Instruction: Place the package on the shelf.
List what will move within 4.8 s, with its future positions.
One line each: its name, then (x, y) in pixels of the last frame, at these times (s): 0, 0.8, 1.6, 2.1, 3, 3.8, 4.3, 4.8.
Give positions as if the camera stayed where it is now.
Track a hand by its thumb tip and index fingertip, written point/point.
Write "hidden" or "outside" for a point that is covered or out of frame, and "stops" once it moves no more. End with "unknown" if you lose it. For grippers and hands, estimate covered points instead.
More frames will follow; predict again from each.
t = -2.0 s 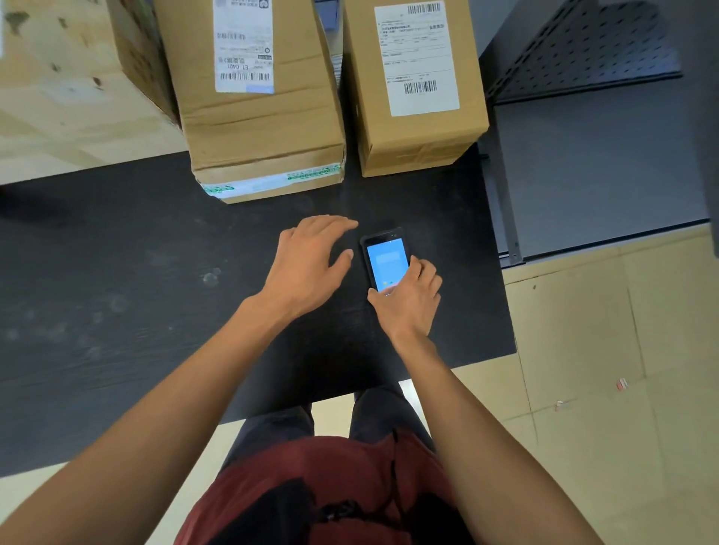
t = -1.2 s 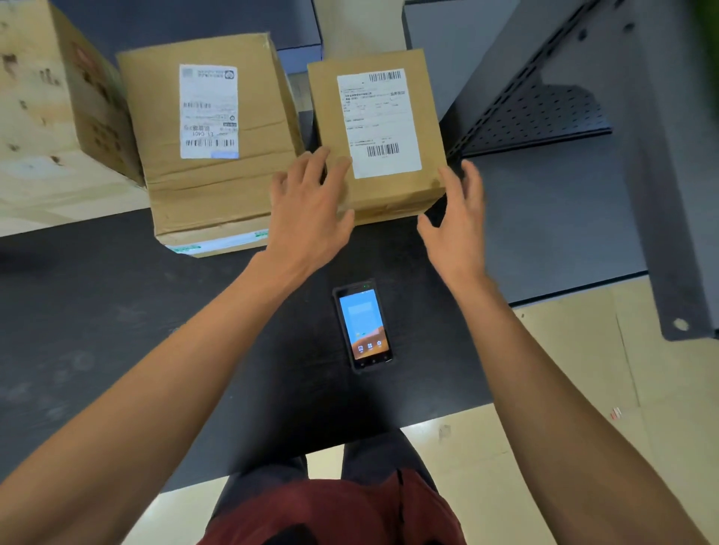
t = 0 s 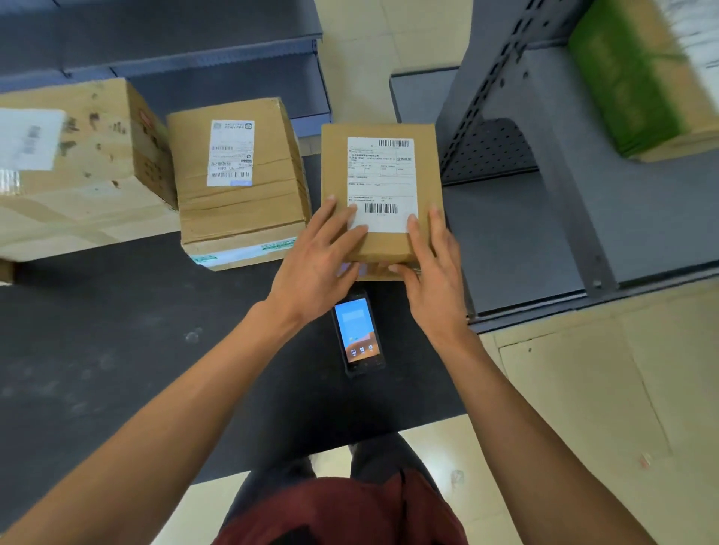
smooth brown box with large white label: (381, 197) (452, 365) outside outside outside outside outside outside
left hand: (358, 262)/(357, 227) (373, 435)/(396, 397) outside outside outside outside outside outside
right hand: (400, 266)/(415, 215) (439, 464)/(480, 431) outside outside outside outside outside outside

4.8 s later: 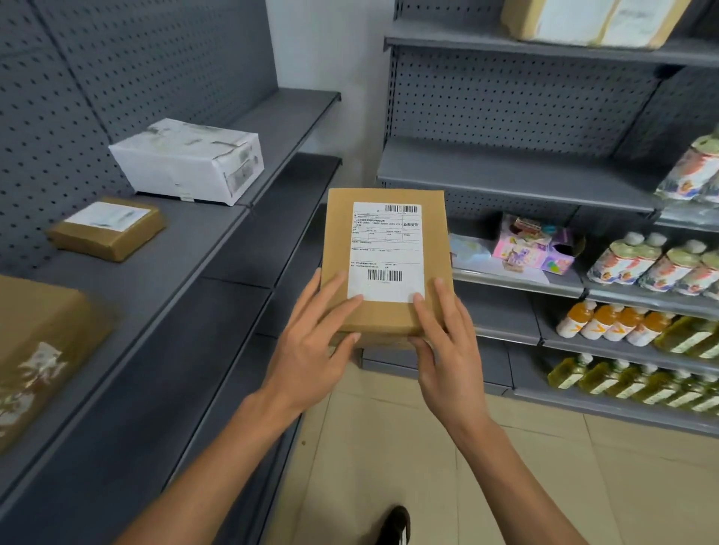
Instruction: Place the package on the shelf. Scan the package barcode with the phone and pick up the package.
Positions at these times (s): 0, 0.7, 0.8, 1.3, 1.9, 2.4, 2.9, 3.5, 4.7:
smooth brown box with large white label: (386, 263) (364, 150) (353, 137) (315, 99) (285, 80) (266, 82) (253, 94) (244, 92) (253, 80)
left hand: (352, 334)/(354, 296) (346, 204)/(344, 176) (337, 189)/(334, 163) (303, 145)/(301, 122) (282, 109)/(277, 92) (275, 107)/(262, 94) (270, 110)/(256, 103) (270, 111)/(255, 95) (258, 99)/(239, 84)
right hand: (419, 338)/(418, 294) (391, 206)/(388, 169) (381, 191)/(377, 155) (344, 146)/(338, 113) (317, 114)/(307, 86) (299, 109)/(287, 87) (286, 110)/(271, 93) (282, 104)/(265, 89) (263, 95)/(251, 71)

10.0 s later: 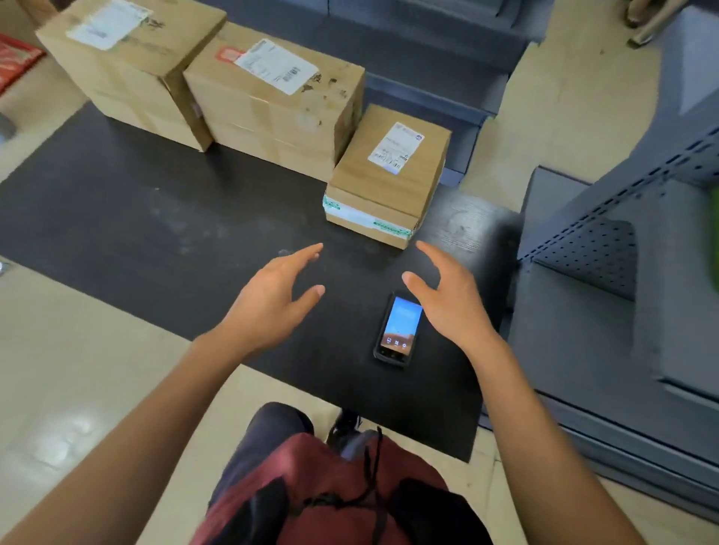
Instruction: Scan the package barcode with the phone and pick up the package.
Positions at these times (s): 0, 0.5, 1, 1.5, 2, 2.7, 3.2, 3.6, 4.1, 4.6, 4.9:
black smartphone: (399, 329) (399, 329) (401, 324) (402, 326) (403, 302) (411, 212) (398, 182) (393, 182) (391, 183) (417, 227) (401, 289)
left hand: (320, 286)/(317, 242) (346, 237)/(362, 205) (344, 212)/(355, 187) (345, 218)/(357, 191) (346, 219)/(357, 193) (346, 207)/(362, 191) (343, 214)/(361, 192) (342, 217)/(360, 193) (342, 218)/(361, 192) (341, 232)/(356, 207) (337, 257)/(355, 231)
right hand: (407, 272)/(419, 240) (410, 278)/(438, 266) (386, 327)/(430, 324) (376, 331)/(424, 327) (378, 306)/(424, 303) (385, 213)/(439, 208) (371, 183)/(414, 182) (369, 186)/(402, 188) (367, 187)/(400, 190) (389, 237)/(445, 221) (375, 296)/(426, 286)

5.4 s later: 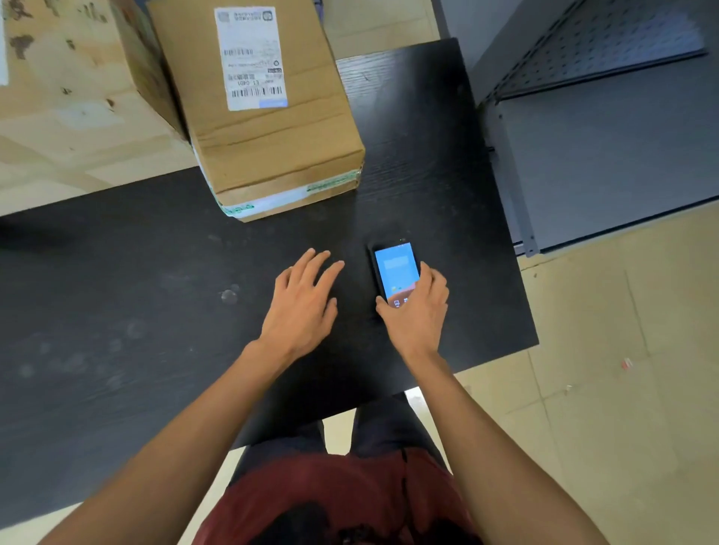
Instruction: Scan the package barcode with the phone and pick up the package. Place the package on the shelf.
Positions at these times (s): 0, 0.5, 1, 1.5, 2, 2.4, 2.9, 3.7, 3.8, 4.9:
creased brown box with white and green tape: (264, 101) (264, 101) (261, 95) (272, 103) (345, 129) (518, 245) (695, 440) outside outside (689, 205)
left hand: (332, 298)/(336, 260) (325, 272)/(325, 226) (257, 204)/(227, 143) (258, 204)/(238, 149) (300, 251)/(294, 183) (444, 356)/(474, 300) (633, 543)/(686, 506) outside outside (706, 291)/outside
right hand: (376, 299)/(421, 267) (377, 265)/(411, 226) (324, 182)/(331, 101) (324, 192)/(327, 121) (376, 249)/(409, 178) (514, 374)/(588, 329) outside outside outside outside

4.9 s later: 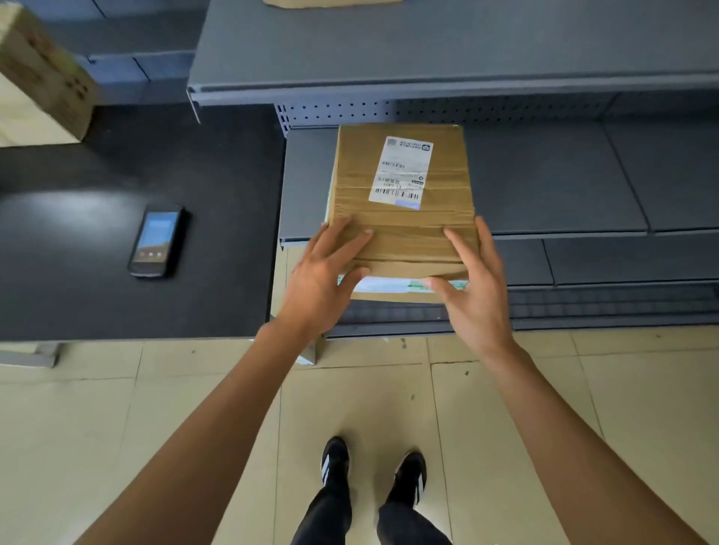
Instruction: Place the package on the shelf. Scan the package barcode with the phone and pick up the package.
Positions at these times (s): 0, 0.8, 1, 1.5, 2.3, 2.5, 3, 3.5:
creased brown box with white and green tape: (402, 209) (369, 152) (367, 147) (366, 147) (374, 159) stops
left hand: (363, 269)/(367, 232) (337, 194)/(339, 163) (336, 188)/(338, 156) (332, 192)/(329, 161) (244, 271)/(222, 221) (133, 306)/(111, 250) outside outside
right hand: (428, 278)/(448, 231) (390, 200)/(404, 155) (389, 193)/(403, 148) (395, 194)/(411, 146) (297, 262)/(296, 199) (209, 288)/(204, 224) outside outside

